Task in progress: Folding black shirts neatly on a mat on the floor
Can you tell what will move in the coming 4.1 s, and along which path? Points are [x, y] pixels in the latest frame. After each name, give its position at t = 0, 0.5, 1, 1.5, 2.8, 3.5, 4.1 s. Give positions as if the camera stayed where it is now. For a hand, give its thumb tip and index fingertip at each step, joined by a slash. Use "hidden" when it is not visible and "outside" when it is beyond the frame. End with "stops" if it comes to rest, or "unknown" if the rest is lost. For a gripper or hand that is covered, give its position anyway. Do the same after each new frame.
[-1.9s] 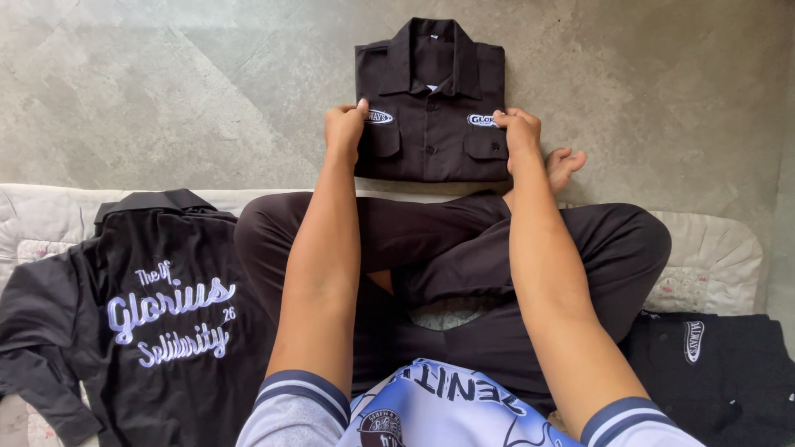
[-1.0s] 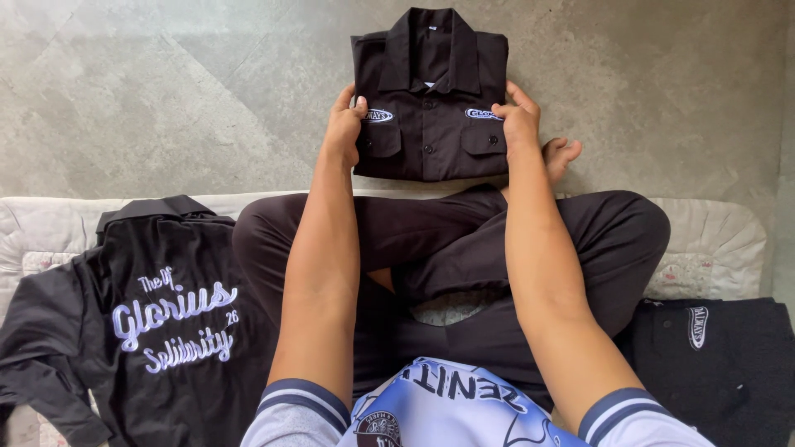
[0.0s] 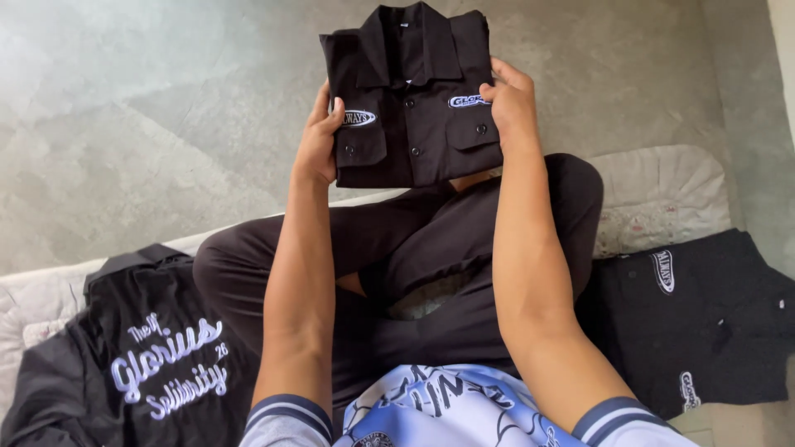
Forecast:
folded black shirt with chest patches: [410, 104] [489, 80] [392, 87] [376, 74] [350, 64] stops
left hand: [341, 96]/[339, 70] [423, 53]/[419, 15] [334, 71]/[325, 39] [321, 65]/[317, 44] [363, 99]/[344, 67] [348, 100]/[328, 72] [332, 95]/[312, 67]
right hand: [483, 88]/[481, 55] [573, 86]/[586, 42] [444, 96]/[459, 64] [417, 91]/[422, 86] [343, 57]/[346, 38] [340, 57]/[351, 36] [335, 49]/[345, 34]

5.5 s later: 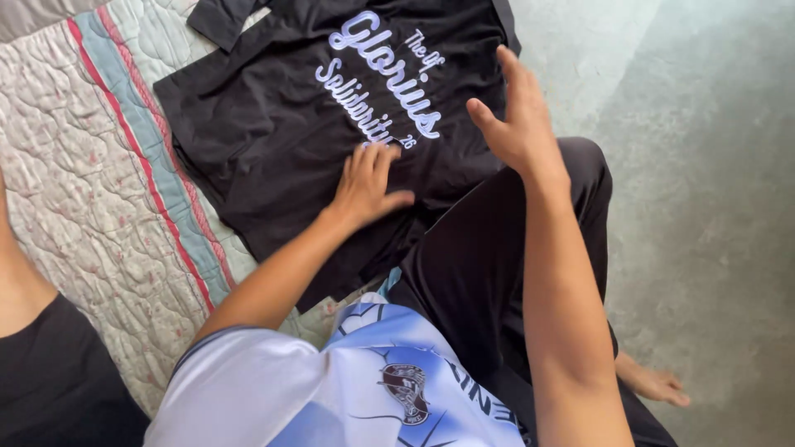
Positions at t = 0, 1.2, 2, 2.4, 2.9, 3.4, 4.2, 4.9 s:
black long-sleeved shirt with white script: [348, 109] [450, 243] [432, 259] [430, 261] [471, 267] [617, 221] [579, 161] [362, 109]
left hand: [414, 194]/[396, 148] [435, 349]/[431, 340] [390, 378]/[389, 375] [373, 383]/[370, 382] [423, 380]/[410, 374] [521, 270]/[490, 275] [481, 155]/[501, 152] [268, 152]/[252, 129]
right hand: [477, 101]/[510, 50] [614, 262]/[603, 215] [578, 262]/[564, 233] [589, 275]/[578, 240] [690, 266]/[677, 210] outside [762, 249]/[781, 209] [472, 169]/[489, 145]

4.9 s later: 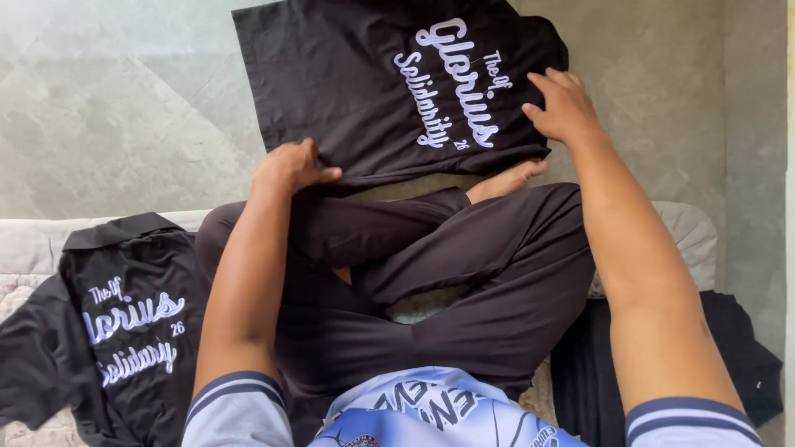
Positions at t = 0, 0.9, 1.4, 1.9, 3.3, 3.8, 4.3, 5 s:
black long-sleeved shirt with white script: [404, 97] [395, 107] [389, 94] [398, 79] [398, 57] [402, 72] stops
left hand: [339, 174]/[311, 159] [340, 153]/[302, 101] [346, 144]/[316, 85] [348, 130]/[313, 70] [363, 152]/[352, 100] [333, 173]/[333, 163] [305, 164]/[308, 159] [273, 132]/[285, 131]
right hand: [527, 105]/[533, 73] [481, 104]/[509, 100] [474, 46]/[479, 22] [466, 3]/outside [468, 133]/[475, 99] [506, 159]/[537, 105] [516, 130]/[535, 90] [504, 121]/[529, 61]

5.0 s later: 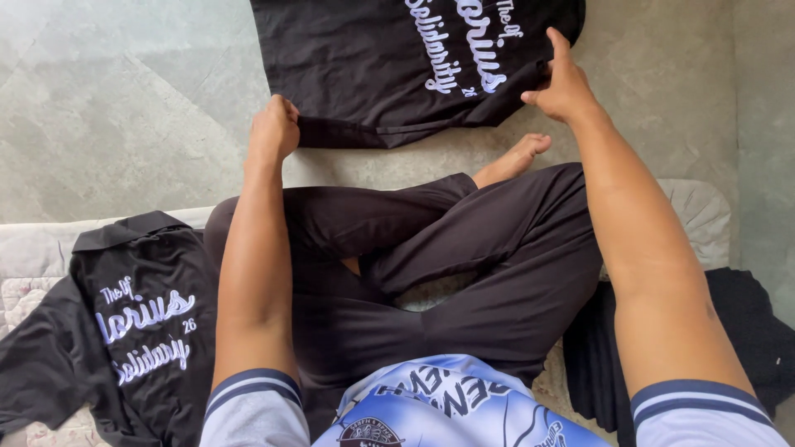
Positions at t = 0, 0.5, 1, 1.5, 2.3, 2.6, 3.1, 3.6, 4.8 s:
black long-sleeved shirt with white script: [416, 47] [413, 44] [414, 47] [413, 42] [413, 44] [412, 39] [404, 57] [401, 61] [404, 54]
left hand: [282, 120]/[293, 118] [268, 112]/[269, 111] [284, 117]/[274, 107] [276, 106]/[268, 112] [294, 110]/[283, 104] [282, 106]/[270, 101] [271, 114]/[264, 116] [264, 115]/[255, 119] [274, 126]/[259, 114]
right hand: [524, 95]/[550, 29] [543, 56]/[562, 53] [547, 62]/[556, 50] [552, 57]/[569, 54] [505, 87]/[523, 69] [533, 68]/[543, 51] [515, 104]/[509, 67] [545, 62]/outside [470, 105]/[472, 107]

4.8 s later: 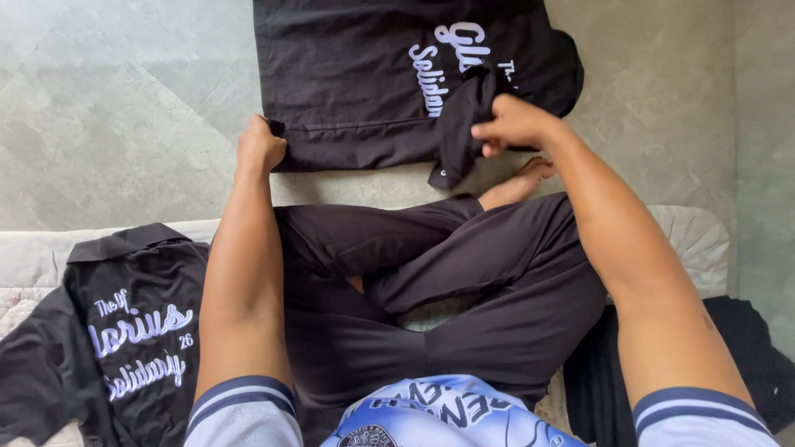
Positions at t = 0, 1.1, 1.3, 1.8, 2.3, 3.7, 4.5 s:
left hand: [279, 144]/[264, 130] [271, 129]/[269, 119] [274, 123]/[274, 118] [270, 114]/[263, 110] [272, 118]/[262, 118] [281, 131]/[258, 133] [275, 135]/[263, 143]
right hand: [477, 132]/[478, 134] [532, 89]/[541, 85] [541, 72]/[545, 86] [544, 80]/[559, 55] [541, 117]/[549, 96] [541, 105]/[555, 87] [546, 118]/[561, 110]

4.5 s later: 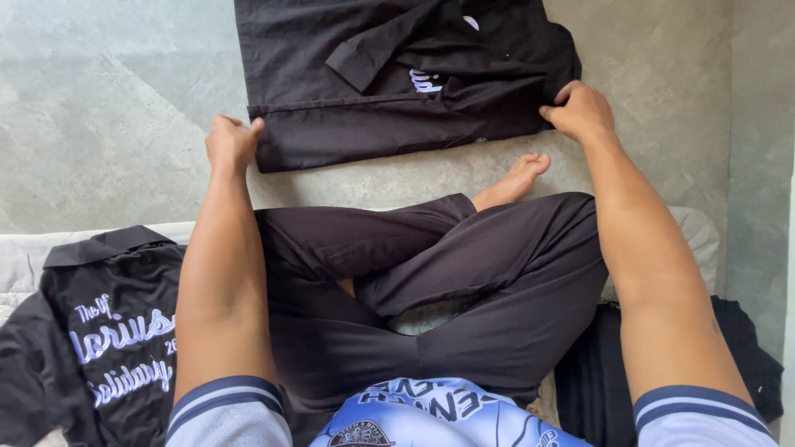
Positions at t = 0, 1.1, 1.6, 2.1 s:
left hand: [259, 125]/[247, 134] [371, 124]/[350, 87] [491, 177]/[490, 129] [486, 178]/[487, 125]
right hand: [542, 109]/[558, 101] [554, 99]/[566, 68] [544, 113]/[554, 83] [543, 116]/[549, 112]

